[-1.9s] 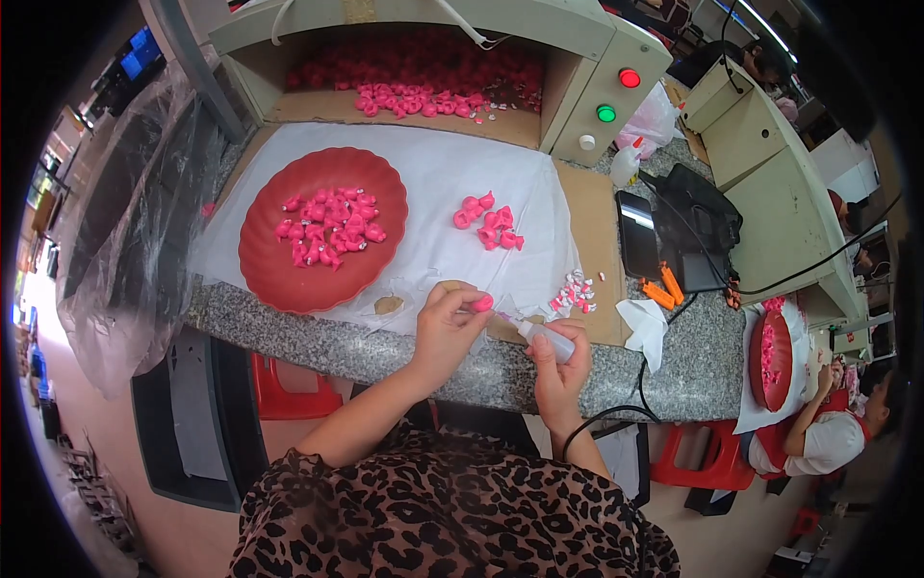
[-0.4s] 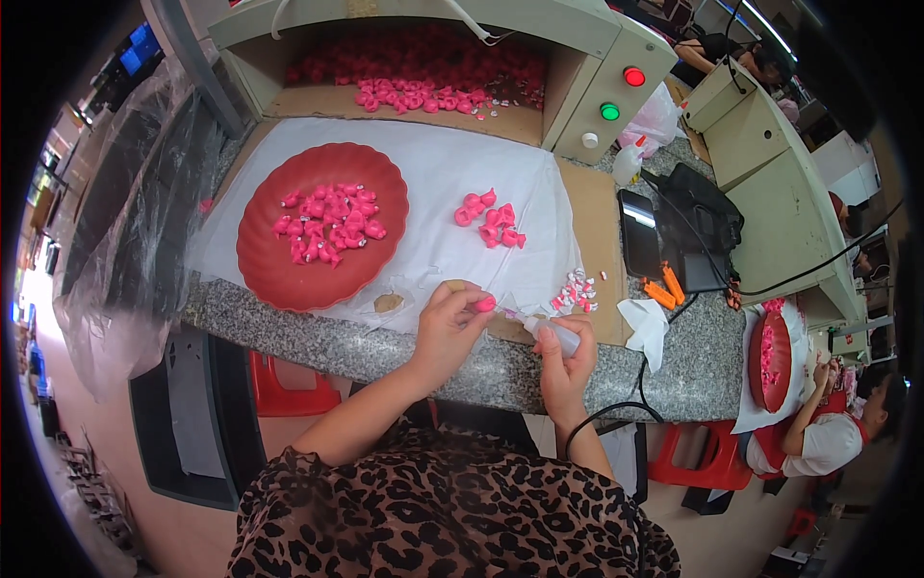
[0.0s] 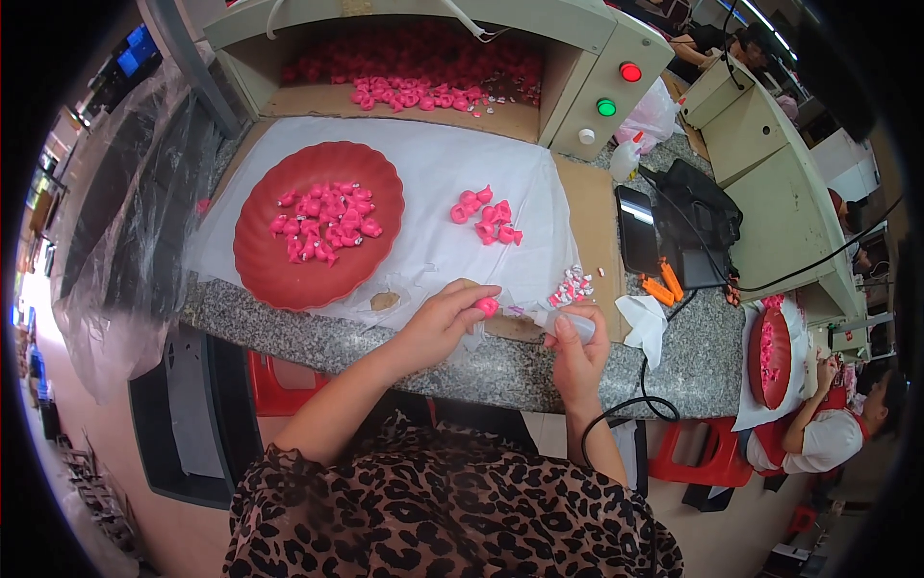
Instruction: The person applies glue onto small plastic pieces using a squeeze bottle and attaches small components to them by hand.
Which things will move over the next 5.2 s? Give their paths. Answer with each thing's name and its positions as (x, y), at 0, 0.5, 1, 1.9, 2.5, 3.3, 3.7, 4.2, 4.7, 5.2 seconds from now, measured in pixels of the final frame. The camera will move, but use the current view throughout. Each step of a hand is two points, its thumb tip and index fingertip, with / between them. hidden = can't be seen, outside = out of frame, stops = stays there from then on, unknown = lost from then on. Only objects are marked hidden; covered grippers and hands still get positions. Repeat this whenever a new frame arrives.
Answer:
translucent glue squeeze bottle: (569, 325) (560, 324) (560, 324) (559, 326) (557, 330) (554, 337) (580, 323) (629, 333) (626, 322) (595, 325)
pink plastic toy piece: (487, 306) (484, 314) (484, 314) (485, 315) (486, 314) (481, 311) (472, 314) (505, 327) (514, 363) (520, 361)
left hand: (482, 314)/(499, 293) (478, 320)/(504, 297) (480, 321)/(504, 299) (480, 323)/(503, 300) (484, 321)/(500, 300) (479, 324)/(490, 302) (483, 331)/(474, 315) (508, 345)/(503, 336) (497, 333)/(487, 324) (514, 386)/(518, 363)

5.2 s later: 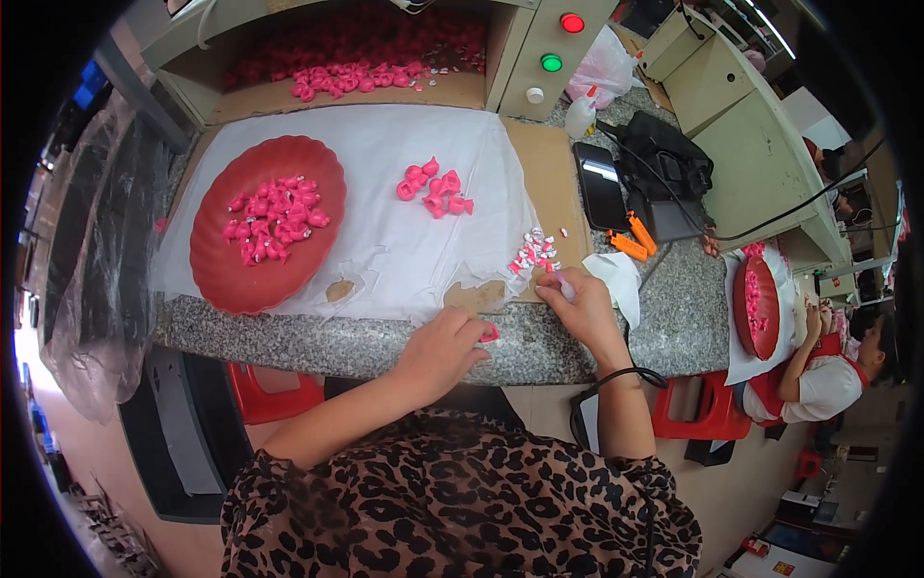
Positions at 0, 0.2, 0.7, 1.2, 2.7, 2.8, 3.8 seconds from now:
translucent glue squeeze bottle: (564, 288) (566, 284) (542, 326) (525, 331) (501, 341) (499, 340) hidden
pink plastic toy piece: (488, 334) (490, 327) (472, 314) stops
tiny white and pink component: hidden hidden (515, 302) (485, 313) hidden hidden hidden
left hand: (486, 361)/(486, 337) (484, 351)/(486, 333) (479, 332)/(477, 305) (475, 332)/(473, 308) (474, 321)/(489, 303) (475, 323)/(492, 307) (482, 325)/(489, 319)
right hand: (546, 294)/(549, 285) (549, 292)/(555, 286) (524, 306)/(520, 300) (495, 320)/(495, 314) (489, 313)/(477, 313) (488, 314)/(477, 314) unknown

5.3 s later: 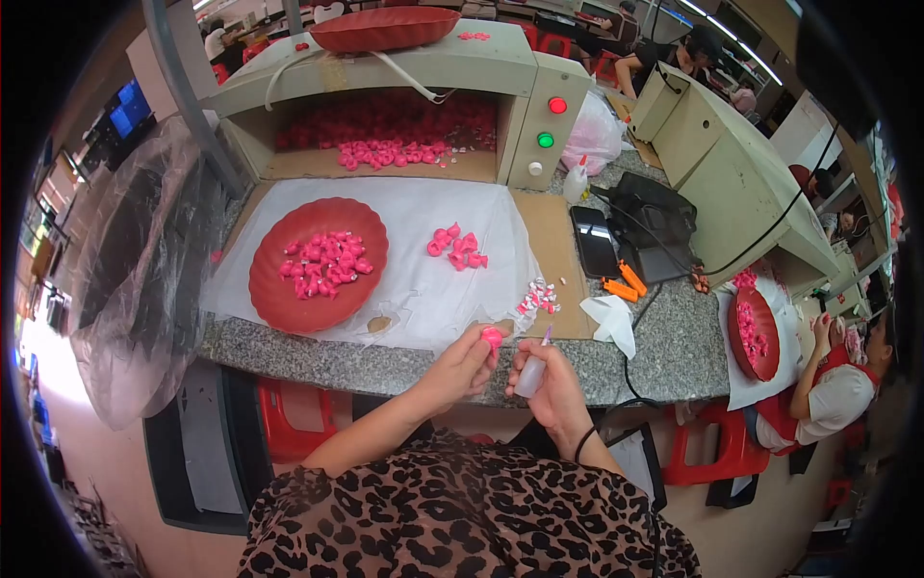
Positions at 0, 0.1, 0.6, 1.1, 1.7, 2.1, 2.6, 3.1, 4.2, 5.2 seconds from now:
translucent glue squeeze bottle: (531, 373) (533, 370) (531, 347) (543, 320) (530, 341) (526, 343) (525, 343) (530, 335) stops
pink plastic toy piece: (491, 337) (468, 324) hidden hidden hidden hidden hidden hidden hidden hidden
pink plastic toy piece: (458, 260) (458, 260) (458, 260) (462, 279) (467, 320) stops
left hand: (487, 340)/(506, 337) (462, 326)/(481, 321) (459, 274)/(438, 263) (471, 296)/(459, 275) (474, 332)/(468, 320) (474, 332)/(468, 321) (474, 332)/(468, 321) (475, 334)/(468, 320) (466, 340)/(480, 322) (465, 335)/(476, 318)
right hand: (539, 346)/(525, 350) (542, 348)/(531, 346) (536, 332)/(527, 321) (543, 319)/(544, 311) (522, 340)/(531, 333) (517, 343)/(526, 336) (514, 342)/(525, 336) (524, 332)/(530, 328) stops

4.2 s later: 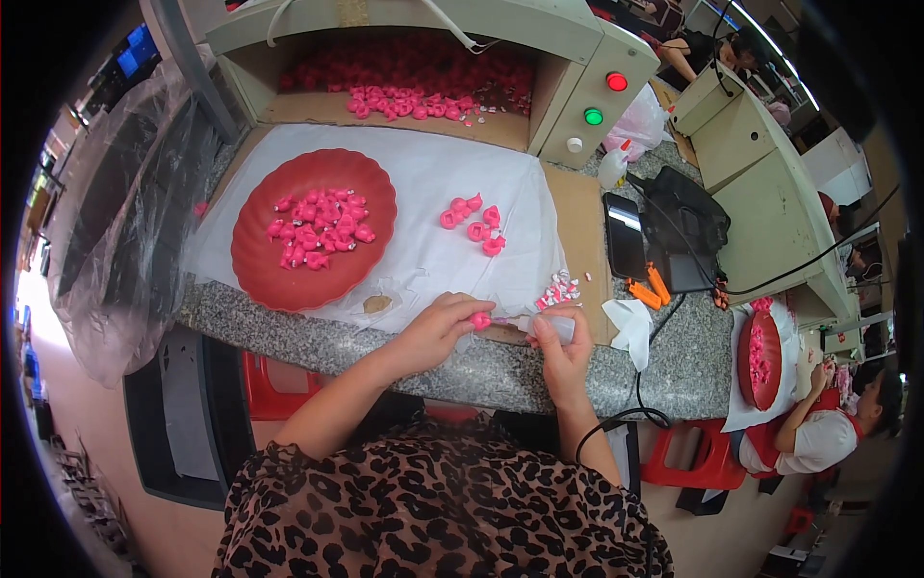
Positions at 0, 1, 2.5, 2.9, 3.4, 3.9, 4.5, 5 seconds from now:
translucent glue squeeze bottle: (552, 328) (551, 331) (586, 314) (573, 343) (546, 348) (539, 349) (533, 353) (527, 350)
pink plastic toy piece: (479, 319) (477, 315) (502, 330) (501, 331) (497, 340) (499, 344) (502, 335) (505, 334)
tiny white and pink component: hidden hidden hidden (542, 331) (512, 343) (512, 344) hidden hidden
left hand: (475, 330)/(493, 310) (475, 324)/(489, 305) (506, 345)/(506, 325) (503, 349)/(510, 324) (502, 358)/(508, 330) (504, 363)/(508, 340) (507, 338)/(522, 337) (510, 341)/(519, 343)
right hand: (541, 325)/(548, 319) (540, 328)/(547, 326) (572, 312)/(582, 312) (552, 337)/(552, 338) (519, 352)/(519, 352) (522, 339)/(515, 343) (521, 339)/(510, 345) (528, 333)/(508, 344)

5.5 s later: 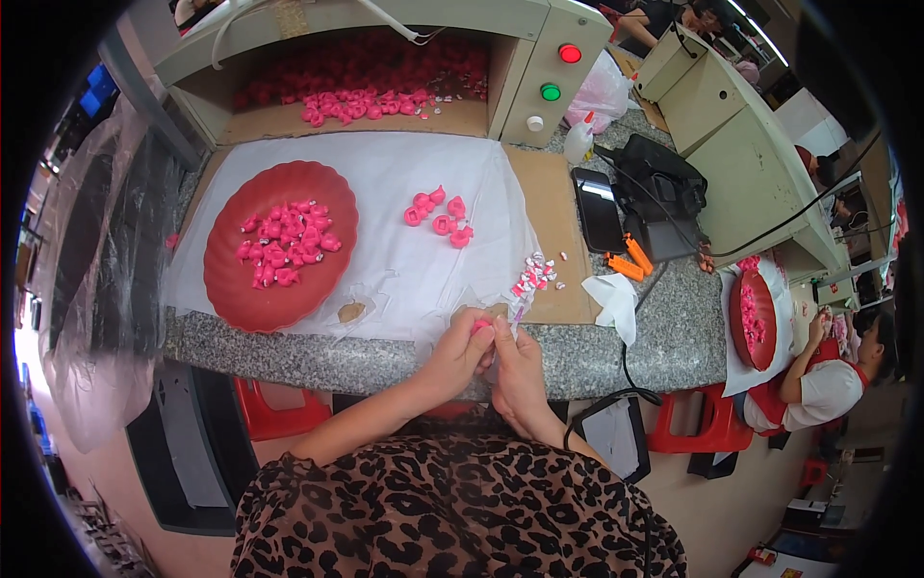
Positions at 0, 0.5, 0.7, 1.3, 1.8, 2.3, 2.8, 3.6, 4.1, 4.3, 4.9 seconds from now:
translucent glue squeeze bottle: (508, 337) (509, 337) (505, 344) (520, 354) (512, 347) (529, 319) (550, 317) (542, 326) (541, 325) (544, 321) (550, 312)
pink plastic toy piece: (461, 237) (461, 237) (461, 237) (461, 237) (461, 237) (494, 324) (466, 293) (467, 299) stops
left hand: (491, 330)/(498, 332) (495, 330)/(497, 330) (493, 332)/(497, 327) (334, 251)/(374, 235) (463, 254)/(454, 237) (501, 337)/(505, 318) (473, 309)/(474, 287) (472, 312)/(475, 295) unknown
right hand: (505, 322)/(487, 333) (508, 318)/(490, 334) (509, 316)/(492, 334) (530, 316)/(514, 332) (529, 321)/(514, 323) (550, 308)/(526, 303) (544, 316)/(551, 304) (530, 326)/(539, 316) (532, 325)/(541, 315) (535, 320)/(544, 312) (545, 311)/(550, 302)

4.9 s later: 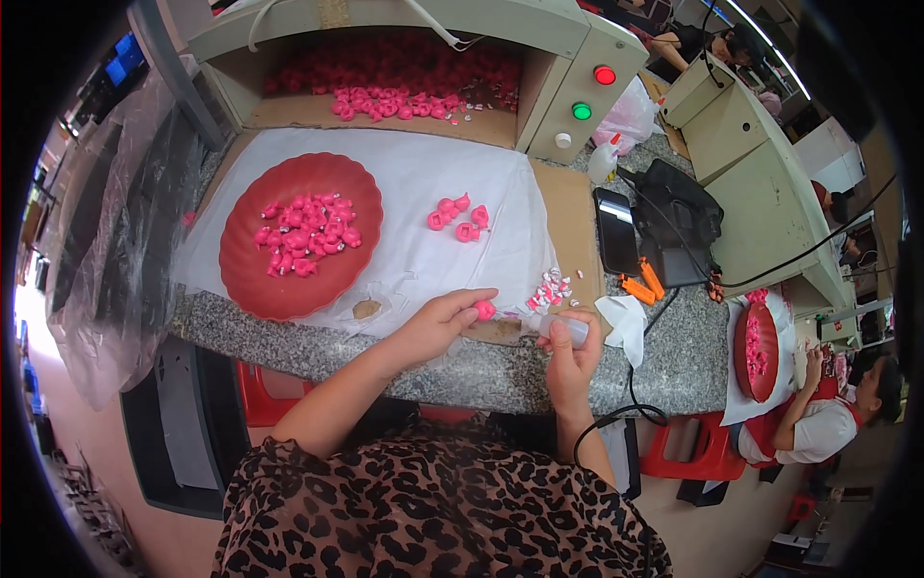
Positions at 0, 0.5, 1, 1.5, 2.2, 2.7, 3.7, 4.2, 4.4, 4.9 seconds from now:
translucent glue squeeze bottle: (563, 328) (558, 327) (559, 325) (556, 330) (565, 330) (607, 316) (556, 334) (537, 334) stops
pink plastic toy piece: (485, 309) (487, 314) (486, 315) (486, 311) (486, 308) (484, 311) (496, 326) (491, 333) stops
tiny white and pink component: hidden hidden hidden hidden hidden hidden (522, 333) (504, 340) (503, 340) hidden
left hand: (480, 315)/(496, 295) (481, 319)/(499, 303) (482, 320)/(500, 303) (482, 316)/(499, 302) (483, 318)/(497, 304) (489, 328)/(481, 316) (493, 334)/(499, 320) stops
right hand: (559, 326)/(564, 318) (553, 324)/(559, 319) (553, 323)/(559, 319) (551, 329)/(558, 322) (558, 327)/(563, 321) (603, 311)/(612, 300) (537, 334)/(536, 333) (513, 343)/(515, 342) (511, 342)/(513, 342) (507, 335)/(508, 330)

